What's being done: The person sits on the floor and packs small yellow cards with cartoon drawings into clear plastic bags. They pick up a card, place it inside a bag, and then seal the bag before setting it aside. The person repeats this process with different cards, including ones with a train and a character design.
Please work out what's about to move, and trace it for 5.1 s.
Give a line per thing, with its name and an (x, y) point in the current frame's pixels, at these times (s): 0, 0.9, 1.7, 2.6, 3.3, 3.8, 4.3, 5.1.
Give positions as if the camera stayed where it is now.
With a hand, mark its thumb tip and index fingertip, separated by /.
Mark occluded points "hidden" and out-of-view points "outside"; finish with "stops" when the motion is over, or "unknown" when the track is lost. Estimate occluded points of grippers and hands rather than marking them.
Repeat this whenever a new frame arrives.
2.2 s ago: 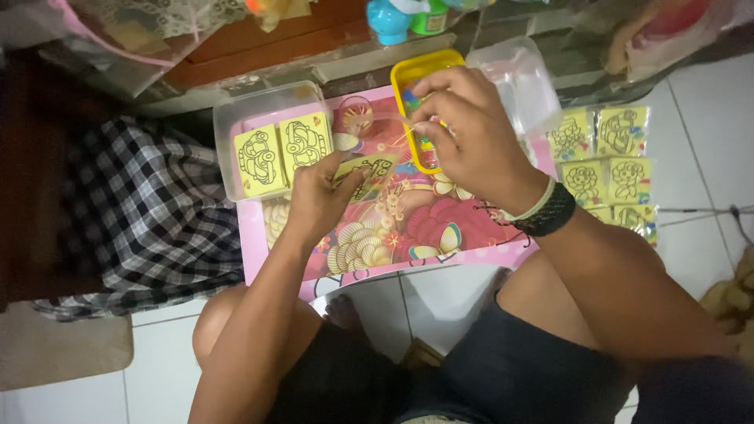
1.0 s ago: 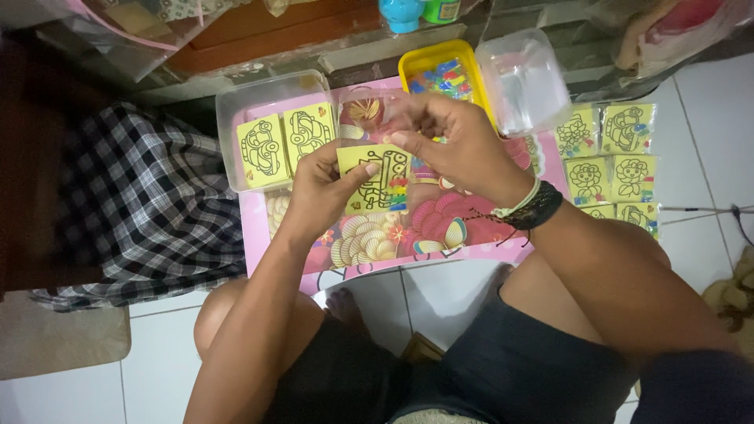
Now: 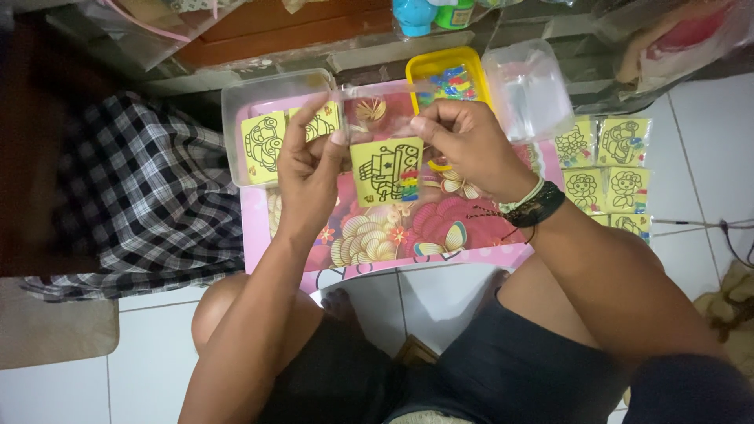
yellow train card in clear bag: (386, 171) (379, 165) (379, 161) (459, 159) (702, 166) (605, 163) (618, 144) (581, 146)
left hand: (344, 136)/(326, 99) (362, 154)/(360, 125) (354, 152)/(352, 147) (416, 149)/(409, 151) (415, 140)/(416, 140) (389, 128)/(387, 152) (378, 132)/(381, 154) (368, 146)/(367, 140)
right hand: (413, 123)/(409, 131) (398, 141)/(388, 115) (402, 127)/(400, 130) (493, 155)/(501, 147) (727, 172)/(731, 176) (622, 162)/(631, 170) (582, 146)/(588, 153) (566, 89)/(577, 99)

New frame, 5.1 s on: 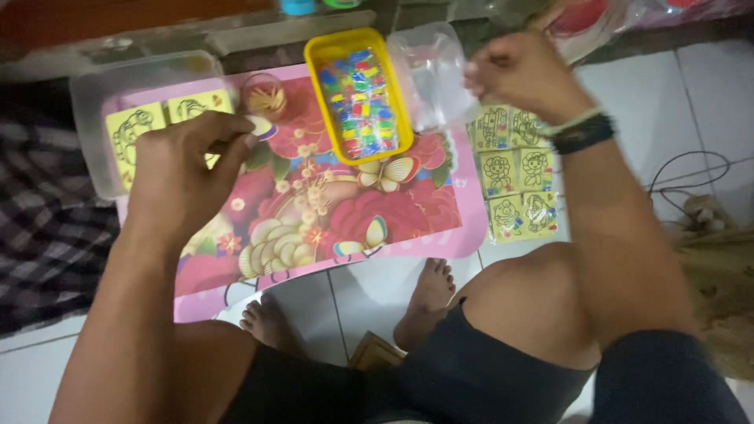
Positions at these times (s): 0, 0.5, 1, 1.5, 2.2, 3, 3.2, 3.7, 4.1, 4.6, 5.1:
clear plastic bag: hidden hidden (436, 71) (350, 94) (284, 124) (291, 153) (288, 160) (259, 124) (291, 128) (316, 177) (294, 157)
left hand: (251, 140)/(250, 133) (177, 181)/(179, 172) (179, 167)/(181, 158) (279, 187)/(223, 90) (215, 130)/(205, 124) (292, 165)/(294, 142) (284, 167)/(287, 156) (249, 130)/(247, 129) (241, 134)/(207, 101) (322, 206)/(329, 179) (300, 159)/(296, 150)
right hand: (468, 71)/(479, 82) (430, 96)/(426, 81) (446, 64)/(444, 67) (364, 107)/(371, 119) (351, 129)/(357, 127) (299, 132)/(304, 125) (296, 132)/(300, 125) (306, 171)/(307, 162) (341, 89)/(338, 85) (314, 161)/(307, 161) (316, 145)/(306, 99)

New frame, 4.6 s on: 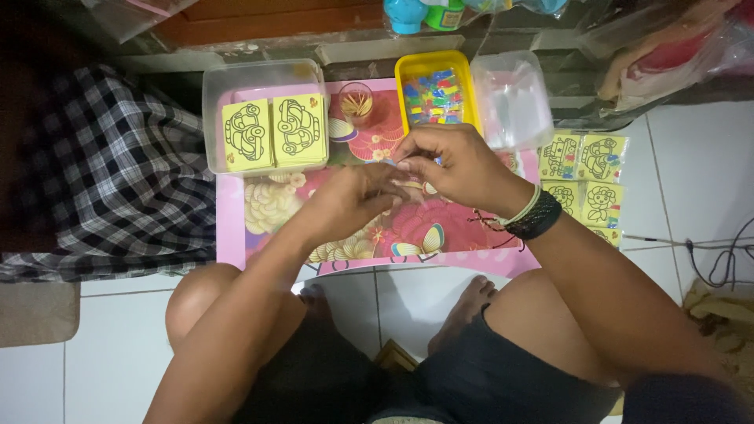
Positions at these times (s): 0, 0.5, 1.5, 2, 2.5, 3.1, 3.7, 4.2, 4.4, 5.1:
yellow car card: (246, 134) (246, 134) (246, 134) (246, 134) (246, 134) (246, 134) (246, 133) (241, 124) (251, 114) (342, 104)
clear plastic bag: (398, 177) (382, 157) (379, 162) (390, 162) (397, 189) (354, 213) (251, 202) (229, 195) (234, 197) (339, 189)
left hand: (398, 204)/(407, 181) (384, 159)/(381, 151) (387, 156)/(378, 151) (398, 167)/(383, 160) (401, 182)/(414, 135) (346, 197)/(350, 182) (250, 208)/(256, 207) (223, 192)/(232, 188) (227, 187)/(234, 182) (331, 181)/(329, 186)
right hand: (401, 161)/(396, 160) (406, 147)/(406, 106) (403, 157)/(401, 142) (418, 142)/(411, 135) (422, 152)/(415, 141) (364, 168)/(354, 158) (265, 139)/(273, 96) (263, 120)/(267, 101) (270, 102)/(273, 88) (380, 97)/(378, 100)

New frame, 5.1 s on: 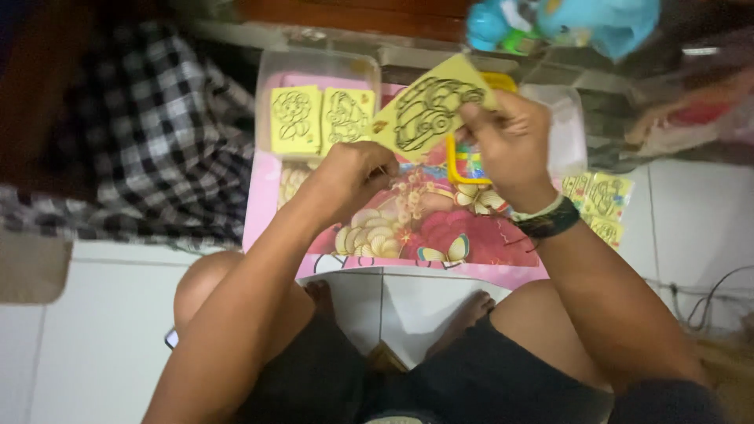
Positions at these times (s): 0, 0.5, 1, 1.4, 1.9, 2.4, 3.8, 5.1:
yellow car card: (432, 107) (475, 117) (480, 144) (475, 154) (454, 164) (431, 186) (428, 195) (407, 150)
clear plastic bag: (392, 188) (435, 184) (451, 181) (458, 168) (454, 169) (438, 178) (437, 186) (420, 136)
left hand: (385, 179)/(384, 183) (429, 174)/(433, 176) (439, 166)/(444, 161) (444, 173)/(449, 111) (443, 194)/(439, 167) (447, 187)/(440, 165) (439, 197)/(416, 176) (404, 155)/(404, 129)
right hand: (464, 108)/(458, 110) (512, 118)/(507, 103) (512, 135)/(521, 140) (513, 146)/(522, 147) (491, 160)/(496, 143) (469, 169)/(470, 155) (470, 178)/(467, 162) (448, 170)/(451, 150)

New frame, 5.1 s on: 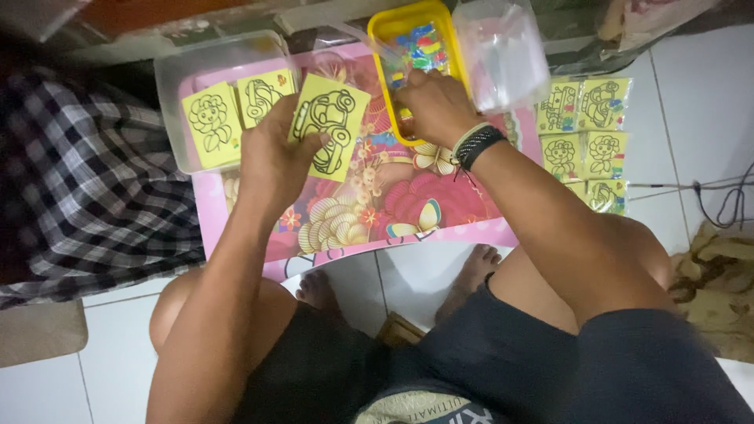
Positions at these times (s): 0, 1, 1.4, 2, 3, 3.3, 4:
yellow car card: (328, 127) (328, 127) (328, 129) (336, 131) (358, 139) (360, 140) (356, 133)
clear plastic bag: (335, 108) (336, 106) (335, 106) (345, 109) (371, 119) (373, 120) (368, 114)
small multicoloured packet: hidden (427, 65) (423, 82) (434, 58) (402, 93) (409, 95) (388, 128)
left hand: (323, 135)/(315, 106) (320, 134)/(308, 102) (326, 140)/(312, 101) (329, 138)/(312, 107) (350, 150)/(343, 115) (353, 149)/(346, 102) (356, 143)/(348, 100)
right hand: (398, 127)/(397, 103) (438, 69)/(426, 51) (437, 87)/(431, 87) (465, 42)/(468, 44) (407, 91)/(413, 81) (417, 91)/(428, 89) (401, 96)/(405, 98)

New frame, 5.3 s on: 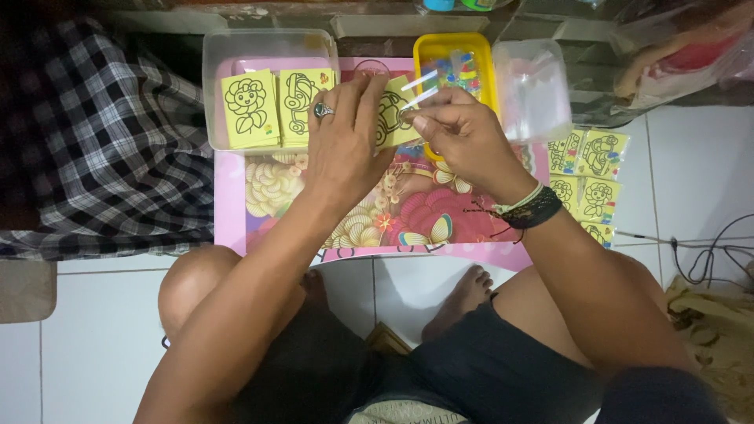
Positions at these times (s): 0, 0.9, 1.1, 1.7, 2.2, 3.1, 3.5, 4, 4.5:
yellow car card: (383, 114) (308, 67) (312, 69) (317, 69) (339, 84) (380, 111) (393, 125) (401, 103) (397, 114)
clear plastic bag: (401, 106) (329, 51) (338, 51) (343, 51) (368, 74) (415, 104) (411, 122) (411, 105) (409, 116)
wooden toothpick: hidden hidden hidden hidden (488, 57) (429, 131) (410, 143) hidden hidden
left hand: (386, 153)/(383, 77) (322, 99)/(281, 24) (332, 101)/(285, 27) (339, 107)/(291, 23) (329, 112)/(325, 42) (367, 143)/(378, 75) (390, 153)/(398, 91) (377, 132)/(357, 96) (397, 137)/(383, 121)
right hand: (416, 122)/(404, 117) (398, 84)/(385, 87) (366, 98)/(373, 88) (403, 77)/(390, 76) (503, 58)/(506, 64) (447, 120)/(453, 123) (421, 141)/(424, 135) (438, 126)/(440, 122) (422, 133)/(424, 125)

